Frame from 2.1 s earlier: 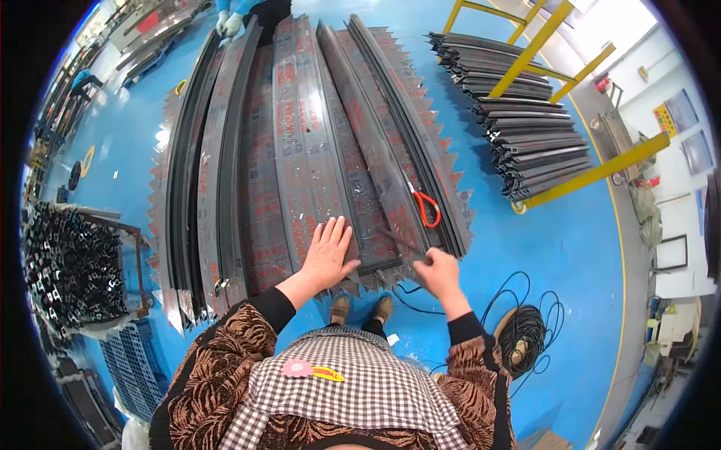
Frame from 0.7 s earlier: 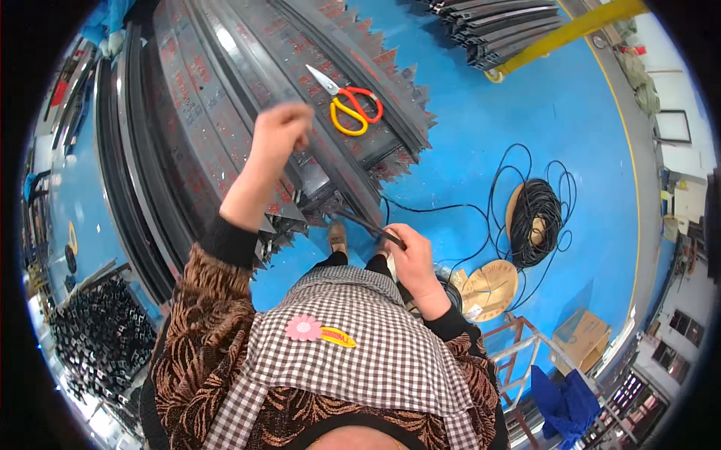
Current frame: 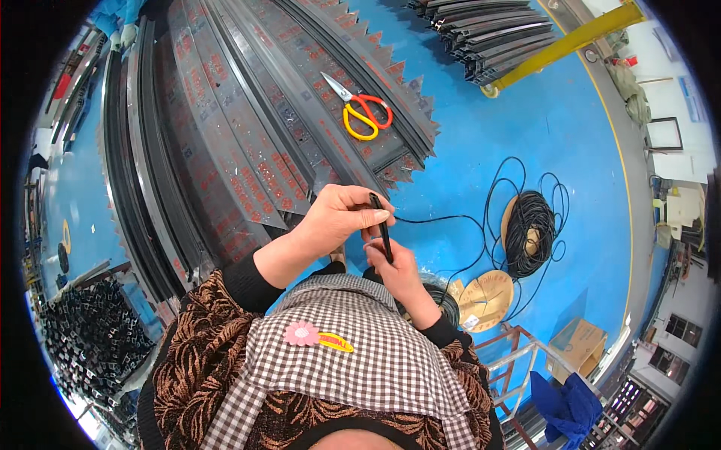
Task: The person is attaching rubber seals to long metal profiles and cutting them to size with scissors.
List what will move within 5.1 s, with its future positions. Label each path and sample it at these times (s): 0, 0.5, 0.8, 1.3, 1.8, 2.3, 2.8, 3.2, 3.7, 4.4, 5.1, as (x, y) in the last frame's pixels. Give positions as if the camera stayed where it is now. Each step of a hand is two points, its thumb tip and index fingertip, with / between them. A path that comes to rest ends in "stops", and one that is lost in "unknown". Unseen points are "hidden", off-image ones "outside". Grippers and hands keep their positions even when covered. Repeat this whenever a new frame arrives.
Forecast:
black rubber seal strip: (383, 228) (380, 217) (356, 167) (417, 223) (447, 289) (483, 284) (473, 311) (445, 326) (432, 249) (410, 236) (400, 238)
long dark grey metal profile: (291, 99) (291, 99) (296, 95) (300, 103) (349, 26) outside (418, 137) (314, 112) (299, 110) (292, 120) (289, 123)
left hand: (383, 218)/(393, 212) (371, 210)/(385, 198) (297, 135)/(301, 125) (302, 83)/(286, 88) (342, 3)/(351, 2) unknown
right hand: (372, 249)/(366, 250) (390, 237)/(385, 235) (362, 180)/(376, 176) (416, 269)/(426, 257) (452, 294)/(461, 286) (484, 293)/(488, 288) (471, 322)/(475, 322) (447, 339)/(452, 342) (442, 266)/(439, 260) (415, 254)/(410, 254) (403, 250)/(404, 252)

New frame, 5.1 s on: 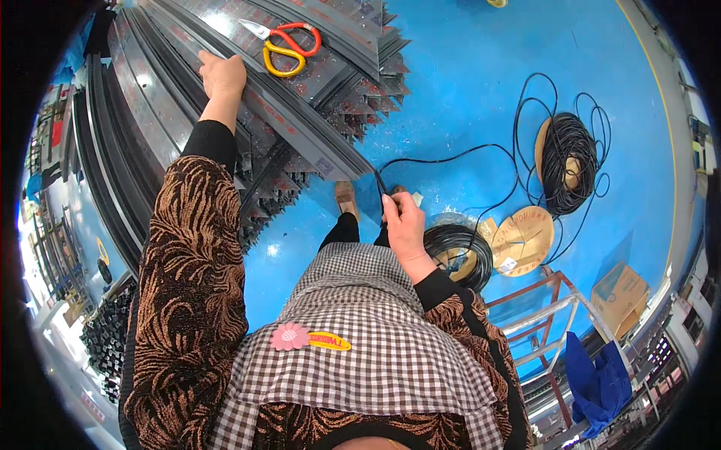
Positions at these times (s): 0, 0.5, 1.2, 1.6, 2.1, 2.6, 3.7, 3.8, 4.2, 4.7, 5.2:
long dark grey metal profile: (246, 82) (246, 80) (246, 80) (246, 83) (248, 91) (244, 88) (246, 95) (240, 98) (245, 86) stops
left hand: (232, 57)/(208, 58) (234, 58)/(209, 58) (229, 59)/(206, 57) (232, 64)/(203, 59) (233, 68)/(203, 63) (233, 66)/(208, 62) (234, 71)/(204, 63) (230, 75)/(201, 67) (238, 73)/(205, 64) stops
right hand: (386, 202)/(388, 204) (388, 190)/(388, 194) (386, 193)/(383, 200) (401, 198)/(397, 204) (393, 203)/(395, 201) (388, 202)/(387, 202) (384, 197)/(386, 195) (391, 208)/(391, 207) (402, 209)/(400, 208) (394, 207)/(393, 205) (394, 207)/(394, 201)

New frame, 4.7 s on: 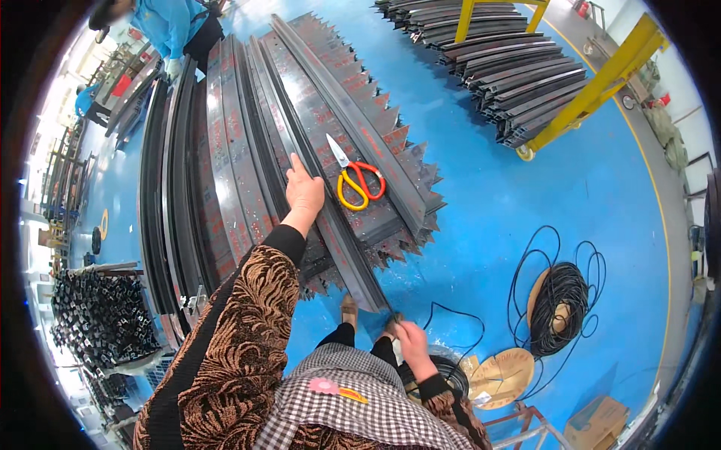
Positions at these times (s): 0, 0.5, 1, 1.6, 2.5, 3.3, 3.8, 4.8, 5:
long dark grey metal profile: (317, 191) (318, 193) (317, 194) (321, 192) (312, 183) (312, 185) (305, 178) (308, 170) (301, 173)
left hand: (314, 180)/(293, 157) (316, 178)/(295, 156) (312, 172)/(292, 153) (315, 174)/(295, 152) (315, 179)/(293, 156) (313, 181)/(292, 158) (307, 189)/(287, 164) (311, 189)/(292, 163) (305, 192)/(283, 170)
right hand: (398, 331)/(397, 329) (398, 331)/(399, 326) (399, 330)/(399, 326) (396, 322)/(398, 318) (400, 326)/(400, 324) (397, 321)/(397, 320) (394, 323)/(394, 316) (400, 304)/(401, 299) (379, 251)/(375, 241)

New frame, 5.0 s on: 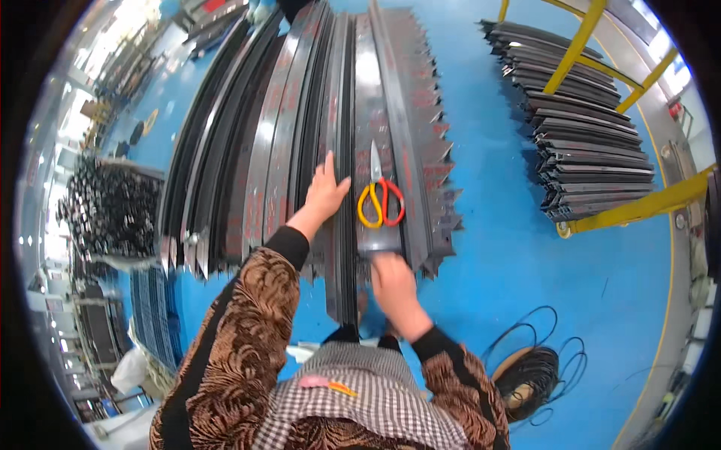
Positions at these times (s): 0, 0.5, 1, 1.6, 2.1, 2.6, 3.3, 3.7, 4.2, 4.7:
scissors with red and yellow handles: (379, 188) (384, 181) (408, 351) (395, 357) (401, 362) (414, 361) (422, 181) (422, 226) (481, 313) (421, 236)
black rubber seal strip: (366, 335) (369, 327) (373, 331) (376, 329) (374, 333) (402, 320) (410, 178) (417, 223) (475, 300) (464, 287)
long dark grey metal profile: (339, 169) (335, 213) (335, 213) (335, 213) (335, 213) (335, 213) (367, 142) (373, 144) (388, 157) (372, 147)
long dark grey metal profile: (400, 129) (400, 129) (400, 129) (400, 129) (400, 129) (400, 129) (400, 129) (392, 128) (407, 147) (399, 152)
left hand: (338, 185)/(326, 157) (358, 343)/(361, 331) (368, 340)/(372, 335) (368, 337)/(372, 331) (370, 343)/(374, 340) (387, 323)/(396, 313) (378, 187)/(363, 173) (388, 188)/(379, 188) (412, 184)/(426, 161) (385, 157)/(369, 150)
right hand: (376, 272)/(377, 261) (387, 193)/(393, 182) (402, 356)/(408, 338) (403, 371)/(400, 353) (411, 372)/(408, 356) (401, 362)/(404, 342) (426, 196)/(438, 186) (419, 245)/(433, 227) (472, 316)/(492, 306) (412, 250)/(432, 231)

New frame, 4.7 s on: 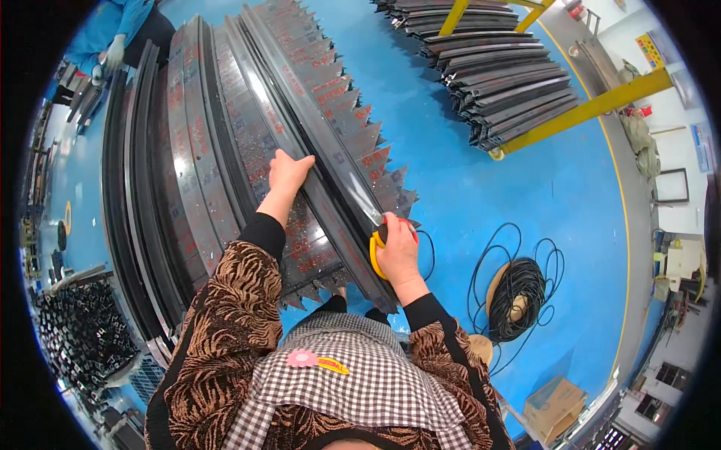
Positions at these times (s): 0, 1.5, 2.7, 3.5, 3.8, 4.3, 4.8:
scissors with red and yellow handles: (381, 228) (567, 284) (506, 100) (502, 192) (508, 227) (465, 331) (425, 271)
black rubber seal strip: (430, 247) hidden (439, 234) (439, 234) (439, 234) (439, 234) (440, 244)
long dark grey metal profile: (288, 157) (501, 188) (501, 84) (497, 94) (497, 94) hidden hidden
long dark grey metal profile: (319, 152) (521, 184) (514, 95) (504, 107) (504, 107) hidden hidden
left hand: (307, 163)/(287, 162) (514, 180)/(519, 183) (509, 71)/(500, 70) (454, 110)/(451, 109) (458, 168)/(454, 168) (417, 292)/(410, 288) (376, 312)/(371, 298)
right hand: (374, 241)/(386, 217) (563, 298)/(575, 277) (500, 102)/(506, 102) (498, 196)/(498, 195) (502, 233)/(505, 227) (461, 332)/(466, 327) (424, 278)/(428, 274)

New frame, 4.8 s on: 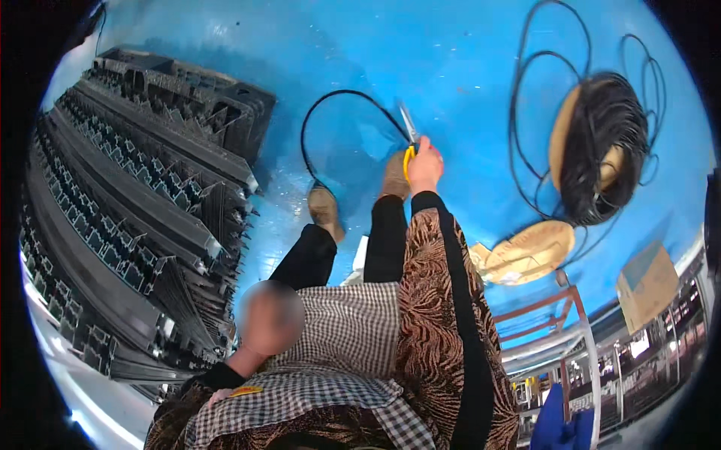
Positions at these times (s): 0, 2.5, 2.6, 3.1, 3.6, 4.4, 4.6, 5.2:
scissors with red and yellow handles: (412, 143) outside outside outside (490, 400) (113, 366) (136, 449) outside
black rubber seal strip: (383, 110) hidden hidden outside outside outside outside outside
right hand: (415, 157)/(421, 146) outside outside (512, 448)/outside (478, 393)/(491, 381) (129, 375)/(108, 363) outside/(135, 435) outside

